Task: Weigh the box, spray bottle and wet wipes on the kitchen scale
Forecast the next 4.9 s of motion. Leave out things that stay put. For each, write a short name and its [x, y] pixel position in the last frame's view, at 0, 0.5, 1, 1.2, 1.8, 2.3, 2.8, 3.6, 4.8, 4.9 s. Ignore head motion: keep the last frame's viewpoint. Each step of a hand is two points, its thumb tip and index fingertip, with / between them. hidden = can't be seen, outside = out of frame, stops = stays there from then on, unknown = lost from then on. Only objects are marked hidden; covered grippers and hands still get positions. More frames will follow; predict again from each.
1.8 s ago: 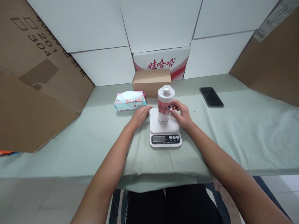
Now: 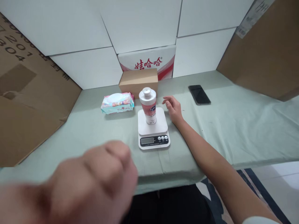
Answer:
white bottle with pink label: [149, 106] [153, 103] [186, 88] stops
blue and pink wet wipes pack: [118, 103] [118, 103] [118, 103] [118, 103] [119, 102] [149, 110] [151, 115] stops
right hand: [165, 101]/[163, 100] [150, 115]/[152, 107] [177, 95]/[184, 93] [182, 92]/[196, 84] [123, 108]/[127, 92] [154, 113]/[159, 96] [156, 119]/[160, 105] [181, 97]/[175, 105] [169, 115]/[163, 101] [165, 119]/[162, 101]

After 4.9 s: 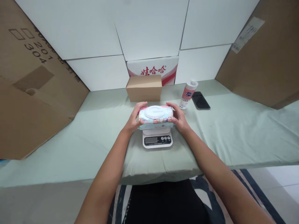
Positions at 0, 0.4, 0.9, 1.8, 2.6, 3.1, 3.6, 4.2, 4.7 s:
blue and pink wet wipes pack: [156, 116] [156, 116] [133, 103] [115, 107] stops
small brown cardboard box: [144, 88] [144, 88] [144, 88] [145, 87] [157, 107] [157, 109] [153, 90] [152, 86] [152, 86]
left hand: [143, 123]/[148, 104] [151, 130]/[147, 101] [128, 108]/[117, 91] [135, 88]/[127, 83] [143, 130]/[138, 116] [138, 132]/[125, 115] [142, 91]/[135, 85] [133, 96]/[138, 94] [138, 97]/[141, 93]
right hand: [169, 119]/[166, 104] [162, 126]/[163, 105] [138, 107]/[142, 93] [158, 98]/[162, 89] [173, 123]/[182, 105] [178, 124]/[185, 106] [168, 93]/[168, 86] [171, 95]/[169, 88] [176, 101]/[182, 99]

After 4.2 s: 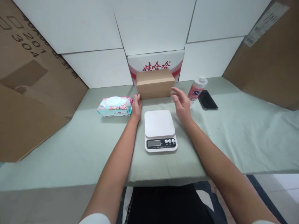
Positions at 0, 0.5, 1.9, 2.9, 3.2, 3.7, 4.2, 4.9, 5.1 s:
white bottle with pink label: [196, 91] [194, 92] [164, 105] [190, 92] stops
blue and pink wet wipes pack: [115, 106] [115, 106] [115, 106] [115, 106] [117, 106] [155, 105] [156, 118] stops
left hand: [134, 94]/[140, 92] [139, 96]/[143, 92] [137, 95]/[143, 93] [88, 102]/[94, 99] [98, 101]/[104, 102] [122, 95]/[130, 98] [134, 99]/[139, 105] [135, 101]/[140, 107] [141, 103]/[146, 108]
right hand: [177, 95]/[174, 87] [181, 100]/[187, 98] [161, 115]/[163, 111] [145, 107]/[147, 98] [123, 115]/[124, 98] [161, 117]/[163, 94] [171, 123]/[171, 104] [171, 129]/[171, 106] [167, 128]/[169, 106]

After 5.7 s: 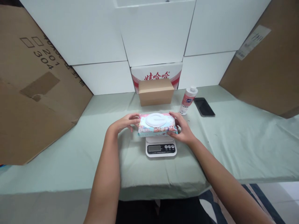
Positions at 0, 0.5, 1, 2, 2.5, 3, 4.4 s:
blue and pink wet wipes pack: [157, 124] [157, 124] [157, 124] [109, 114] stops
small brown cardboard box: [156, 92] [156, 92] [156, 92] [156, 92] [159, 93] [155, 90] [161, 118]
left hand: [142, 121]/[144, 117] [142, 131]/[146, 118] [145, 131]/[149, 118] unknown
right hand: [166, 133]/[168, 113] [166, 133]/[168, 114] [166, 132]/[169, 113] [116, 126]/[115, 112] [167, 98]/[177, 88] [166, 103]/[178, 88] [187, 130]/[189, 116]

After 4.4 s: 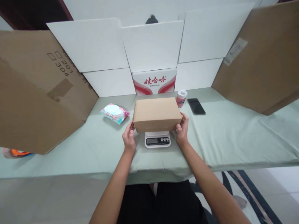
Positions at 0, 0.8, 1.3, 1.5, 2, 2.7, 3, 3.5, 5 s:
white bottle with pink label: [180, 101] [180, 101] [180, 101] [180, 101] [180, 101] [180, 101] [180, 101] [180, 101] [158, 113]
small brown cardboard box: [157, 114] [157, 114] [157, 114] [156, 114] [152, 96] [151, 99] [151, 97] stops
left hand: [131, 129]/[133, 120] [130, 128]/[132, 120] [131, 128]/[134, 122] [130, 129]/[133, 122] [129, 110]/[133, 106] [131, 108]/[136, 108] [135, 108]/[139, 107] stops
right hand: [178, 124]/[180, 113] [184, 120]/[178, 117] [180, 122]/[177, 116] [177, 123]/[175, 116] [167, 109]/[171, 99] [165, 108]/[167, 102] [164, 107]/[166, 99] [163, 107]/[163, 100] [163, 113]/[161, 106]

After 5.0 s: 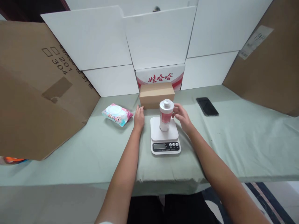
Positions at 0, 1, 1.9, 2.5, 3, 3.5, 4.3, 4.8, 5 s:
white bottle with pink label: [166, 115] [166, 115] [191, 99] stops
small brown cardboard box: [157, 95] [157, 95] [157, 95] [159, 96] [158, 95] [166, 119] [166, 116] stops
left hand: [141, 107]/[144, 106] [141, 107]/[145, 107] [142, 106]/[145, 106] [143, 106]/[142, 102] [139, 109]/[138, 104] [141, 138]/[139, 126] [143, 135]/[142, 126] stops
right hand: [173, 115]/[169, 107] [167, 121]/[163, 114] [186, 105]/[193, 98] [173, 105]/[174, 97] [175, 108]/[177, 94] [182, 136]/[192, 117] [183, 134]/[185, 124] [183, 133]/[185, 126] [183, 133]/[185, 126]

